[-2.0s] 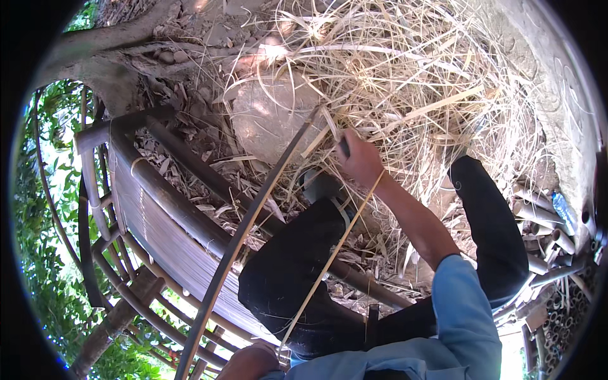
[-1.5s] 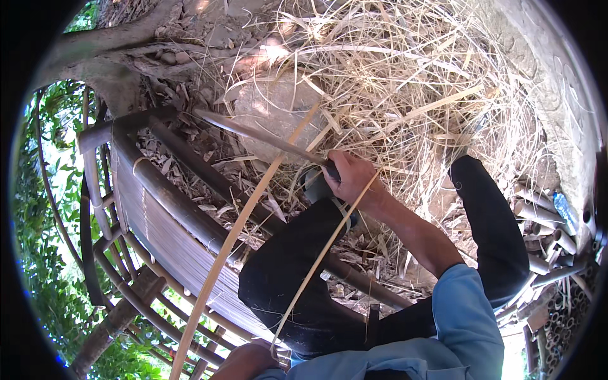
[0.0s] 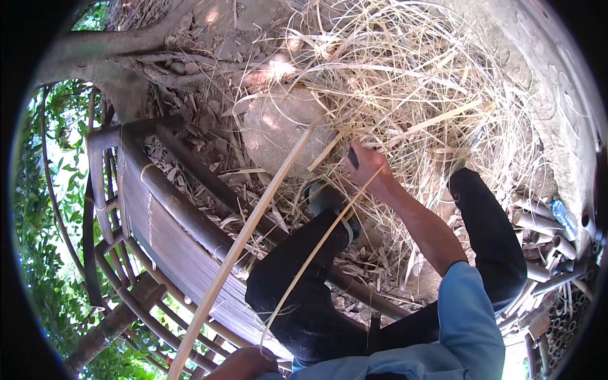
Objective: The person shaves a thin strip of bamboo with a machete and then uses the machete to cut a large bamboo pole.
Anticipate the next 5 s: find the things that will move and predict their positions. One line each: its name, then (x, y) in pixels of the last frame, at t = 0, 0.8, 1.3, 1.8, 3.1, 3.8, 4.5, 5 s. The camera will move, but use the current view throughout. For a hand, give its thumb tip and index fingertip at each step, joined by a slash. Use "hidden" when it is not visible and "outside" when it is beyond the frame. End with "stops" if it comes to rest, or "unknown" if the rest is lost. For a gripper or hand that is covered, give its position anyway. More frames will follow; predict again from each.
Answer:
machete with black handle: (347, 144) (347, 127) (430, 86) outside (164, 224) (199, 308) stops
long thin bamboo slat: (242, 237) (183, 291) (224, 329) (213, 283) (209, 343) (247, 320) (242, 332) (241, 338)
long pale bamboo shaving: (318, 247) (298, 238) (279, 262) (277, 247) hidden hidden hidden hidden
right hand: (346, 157)/(351, 150) (360, 155)/(364, 146) (374, 120)/(387, 115) (230, 125)/(282, 102) (220, 247)/(211, 224) (220, 308)/(205, 298) (216, 313)/(211, 304) (207, 310)/(204, 300)

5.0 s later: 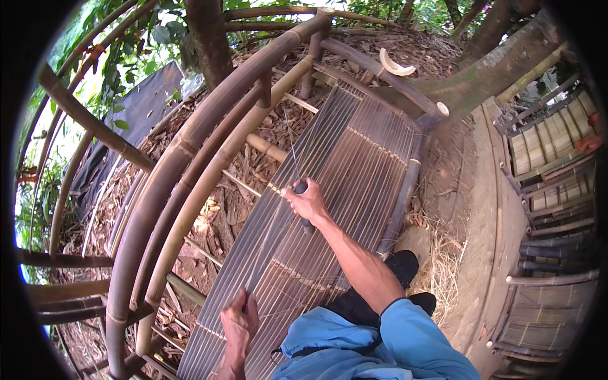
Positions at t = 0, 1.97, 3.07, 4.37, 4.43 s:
machete with black handle: (299, 182) (295, 254) stops
long thin bamboo slat: (266, 247) (195, 313) (194, 310) (202, 296) (201, 295)
left hand: (251, 297)/(248, 295) (188, 341)/(176, 349) (188, 342)/(181, 350) stops
right hand: (283, 191)/(295, 187) (239, 242)/(244, 227) (237, 247)/(241, 232) (251, 214)/(261, 208) (250, 213)/(260, 207)

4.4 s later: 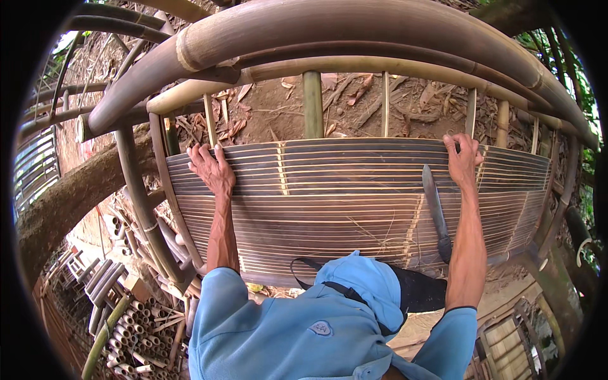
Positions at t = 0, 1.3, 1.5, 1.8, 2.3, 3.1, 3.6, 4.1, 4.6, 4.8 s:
machete with black handle: (436, 214) (439, 220) (462, 269) (424, 341) (369, 340) (322, 366) (311, 347) (338, 357) (346, 361) (341, 363)
long thin bamboo slat: (337, 142) (474, 145) stops
left hand: (218, 147)/(207, 145) (423, 119)/(430, 96) (438, 128)/(440, 99) (455, 226)/(473, 194) (429, 311)/(446, 306) (396, 291)/(421, 266) (376, 291)/(390, 275) (335, 310)/(333, 303) (282, 309)/(278, 298) (310, 291)/(317, 276)
right hand: (443, 138)/(449, 142) (428, 252)/(442, 235) (442, 287)/(457, 277) (412, 334)/(416, 335) (355, 341)/(353, 340) (312, 371)/(316, 368) (301, 352)/(307, 352) (326, 360)/(331, 357) (330, 364)/(330, 361) (328, 364)/(327, 363)

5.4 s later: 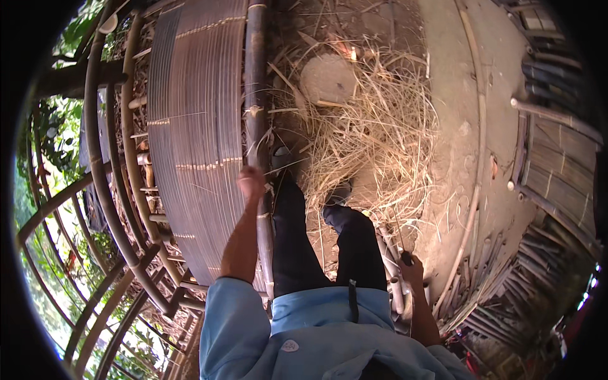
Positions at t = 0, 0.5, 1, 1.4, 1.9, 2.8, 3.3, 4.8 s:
machete with black handle: (402, 242) (351, 160) (408, 173) (376, 182) (409, 183) (410, 124) (330, 69) hidden
large dark split bamboo pole: (119, 11) (119, 11) (119, 11) (119, 11) (119, 11) outside (104, 19) hidden
left hand: (262, 165)/(262, 167) (311, 192)/(304, 181) (298, 233)/(293, 225) (282, 219)/(278, 212) (238, 191)/(229, 184) (152, 7)/(149, 13) (91, 156)/(99, 159) (230, 257)/(226, 247)
right hand: (399, 262)/(404, 259) (352, 171)/(353, 165) (405, 184)/(408, 180) (377, 189)/(378, 182) (412, 192)/(417, 190) (401, 167)/(413, 167) (340, 116)/(352, 116) (44, 129)/(79, 57)

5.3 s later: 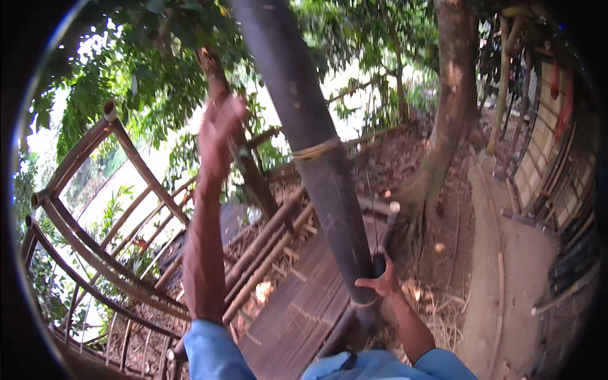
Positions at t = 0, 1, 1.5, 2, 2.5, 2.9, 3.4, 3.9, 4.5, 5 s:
machete with black handle: (375, 237) (432, 306) (388, 301) (365, 291) (364, 296) (365, 296) (367, 288) (364, 285) (343, 291) (383, 298)
large dark split bamboo pole: (328, 180) (348, 230) (331, 269) (391, 304) (391, 290) (385, 284) (376, 280) (372, 277) (364, 277) (373, 256)
left hand: (238, 109)/(229, 91) (347, 218)/(342, 209) (270, 257)/(265, 225) (292, 354)/(275, 292) (289, 353)/(275, 286) (270, 353)/(277, 282) (255, 352)/(265, 285) (256, 352)/(266, 296) (253, 344)/(259, 304) (271, 339)/(270, 265)
right hand: (358, 282)/(375, 255) (418, 333)/(428, 331) (384, 319)/(394, 314) (361, 319)/(371, 313) (362, 321)/(371, 316) (367, 317)/(375, 314) (364, 314)/(373, 309) (365, 314)/(373, 308) (363, 319)/(372, 311) (381, 314)/(389, 311)

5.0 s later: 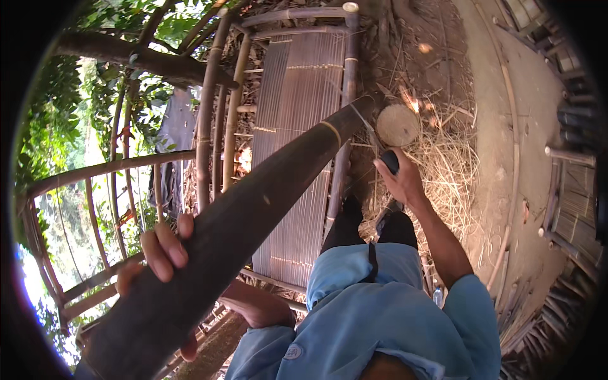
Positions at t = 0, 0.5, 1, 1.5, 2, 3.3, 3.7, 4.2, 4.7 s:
machete with black handle: (373, 136) (373, 144) (330, 176) (336, 149) (341, 143) (311, 162) (309, 158) (315, 155) (391, 139)
large dark split bamboo pole: (252, 209) (304, 220) (295, 217) (272, 212) (263, 208) (268, 214) (269, 204) (294, 197) (323, 162)
left hand: (215, 361)/(126, 286) outside/(156, 326) outside/(165, 333) (186, 378)/(147, 309) (164, 359)/(138, 304) (195, 366)/(146, 308) (197, 358)/(146, 309) outside/(155, 306) (209, 345)/(175, 250)
right hand: (378, 162)/(388, 153) (385, 179)/(393, 168) (373, 193)/(380, 183) (367, 179)/(373, 169) (358, 177)/(368, 166) (344, 191)/(351, 178) (346, 181)/(355, 169) (362, 175)/(367, 159) (408, 167)/(416, 157)

